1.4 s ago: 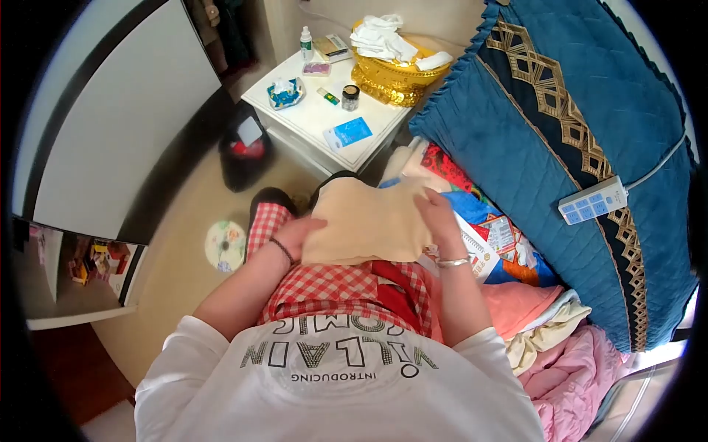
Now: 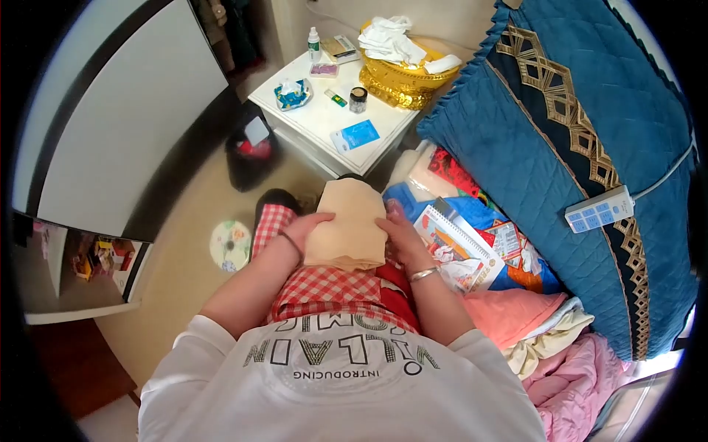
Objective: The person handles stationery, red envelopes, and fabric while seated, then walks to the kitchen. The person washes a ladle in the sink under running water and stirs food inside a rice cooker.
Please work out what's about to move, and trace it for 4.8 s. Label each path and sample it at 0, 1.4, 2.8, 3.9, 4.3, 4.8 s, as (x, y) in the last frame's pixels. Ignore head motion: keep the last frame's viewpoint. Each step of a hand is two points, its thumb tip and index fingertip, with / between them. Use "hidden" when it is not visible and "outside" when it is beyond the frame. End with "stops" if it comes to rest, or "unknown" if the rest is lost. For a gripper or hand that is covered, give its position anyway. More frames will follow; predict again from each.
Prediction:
beige fabric garment: (347, 224) (346, 228) (360, 224) (362, 233) (358, 223) (357, 220)
left hand: (334, 216)/(345, 219) (327, 207)/(332, 203) (315, 220)/(324, 203) (319, 218)/(321, 217) (301, 201)/(301, 197) (327, 236)/(331, 201)
right hand: (377, 221)/(372, 217) (385, 217)/(381, 204) (394, 220)/(388, 216) (382, 240)/(382, 233) (406, 223)/(407, 210) (385, 235)/(393, 204)

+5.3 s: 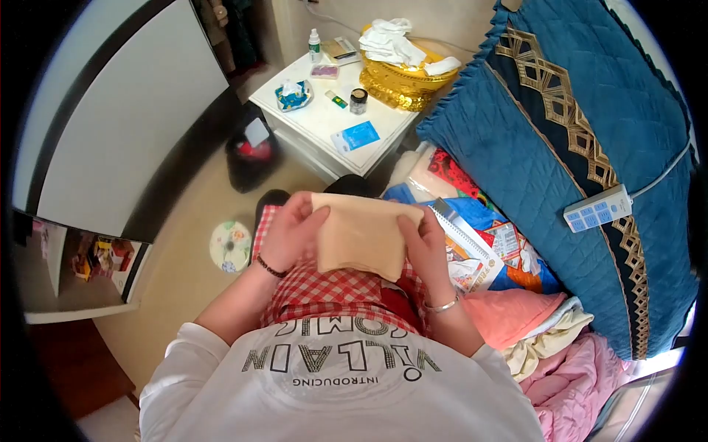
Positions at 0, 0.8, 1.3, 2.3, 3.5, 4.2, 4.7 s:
beige fabric garment: (361, 234) (393, 207) (441, 184) hidden hidden hidden hidden
left hand: (324, 213)/(323, 200) (370, 212)/(369, 194) (367, 218)/(368, 213) (301, 228)/(301, 226) (153, 391)/(162, 389) (137, 420)/(145, 422) (78, 388)/(82, 391)
right hand: (397, 223)/(400, 209) (413, 209)/(414, 204) (462, 203)/(466, 192) (332, 168)/(340, 164) (113, 296)/(119, 289) (77, 360)/(80, 355) (70, 328)/(73, 326)

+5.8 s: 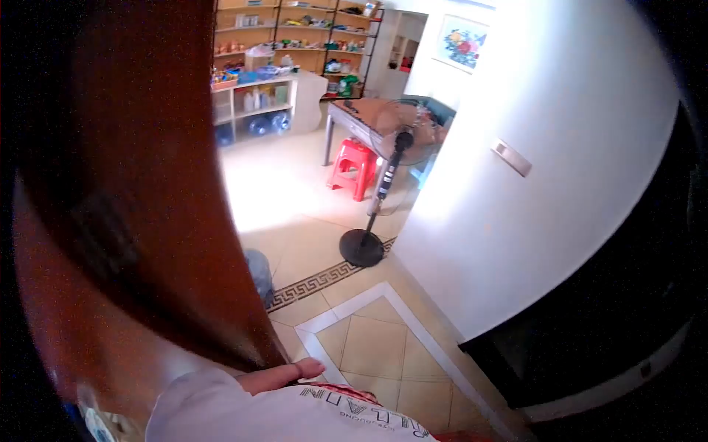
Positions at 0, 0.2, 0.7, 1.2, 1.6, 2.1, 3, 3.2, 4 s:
left hand: (323, 372)/(317, 373) (363, 321)/(358, 327) (292, 308)/(288, 316) (269, 210)/(267, 215) (264, 181)/(263, 185) (250, 165)/(250, 167) (248, 77)/(246, 77) (242, 79)/(241, 79) (251, 79)/(248, 79)
right hand: (392, 412)/(392, 415) (407, 373)/(407, 376) (376, 256)/(376, 261) (345, 210)/(347, 214) (332, 172)/(334, 176) (311, 139)/(312, 141) (299, 110)/(300, 112) (293, 106)/(294, 108) (295, 102)/(296, 104)

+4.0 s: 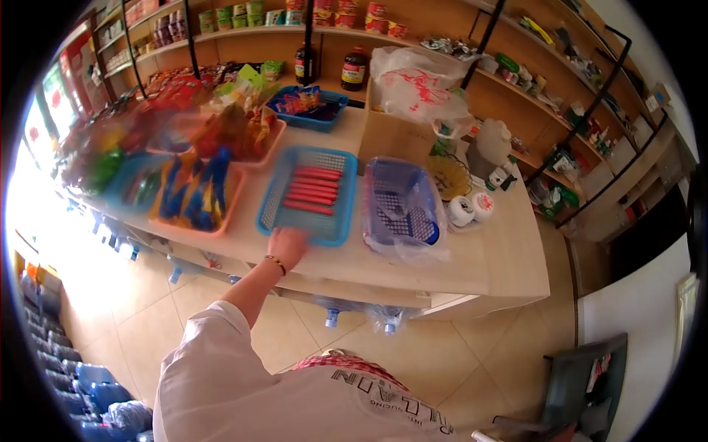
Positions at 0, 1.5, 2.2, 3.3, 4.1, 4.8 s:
left hand: (308, 248)/(300, 241) (559, 306)/(556, 306) (548, 268)/(544, 269) (590, 228)/(588, 228) (616, 240)/(615, 241) (624, 265)/(622, 264)
right hand: (410, 392)/(408, 397) (533, 387)/(529, 390) (593, 311)/(591, 313) (650, 261)/(648, 261) (635, 268)/(633, 266) (637, 286)/(636, 284)

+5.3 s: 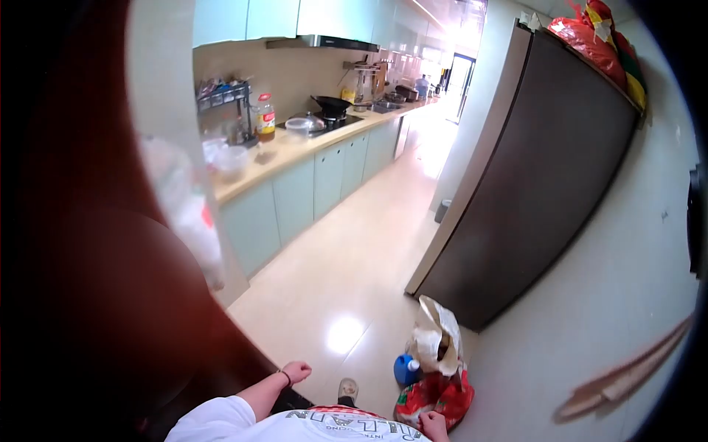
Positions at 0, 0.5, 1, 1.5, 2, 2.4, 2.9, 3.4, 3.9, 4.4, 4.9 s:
left hand: (309, 375)/(308, 374) (296, 324)/(292, 327) (325, 227)/(322, 231) (351, 199)/(347, 203) (373, 160)/(370, 163) (404, 135)/(402, 138) (407, 125)/(406, 128) (405, 111)/(404, 114) stops
right hand: (420, 413)/(418, 420) (385, 281)/(385, 287) (412, 255)/(413, 261) (418, 195)/(419, 199) (423, 181)/(424, 184) (436, 168)/(436, 171) (423, 130)/(424, 133) (418, 116)/(417, 118) (409, 97)/(408, 94) stops

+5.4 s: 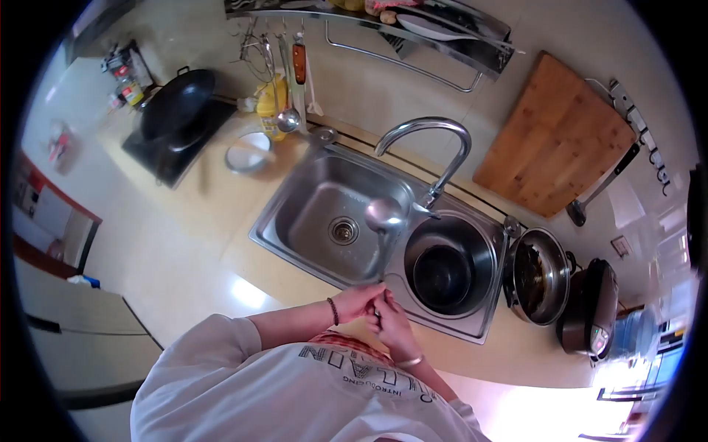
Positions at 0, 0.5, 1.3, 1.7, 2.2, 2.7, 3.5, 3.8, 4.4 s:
steel ladle with black handle: (382, 254) (336, 235) (345, 232) (342, 236) (347, 223) (351, 228) (349, 233) (343, 224) (337, 227)
left hand: (379, 286)/(385, 296) (329, 252)/(328, 262) (336, 241)/(336, 253) (327, 245)/(325, 256) (338, 238)/(329, 249) (341, 241)/(330, 251) (337, 249)/(328, 258) (333, 246)/(326, 255) (332, 253)/(323, 258)
right hand: (380, 298)/(377, 305) (410, 237)/(419, 230) (415, 214)/(419, 213) (364, 206)/(372, 205) (369, 199)/(371, 202) (360, 200)/(359, 201) (369, 198)/(365, 199) (352, 200)/(346, 208) (336, 215)/(341, 206)

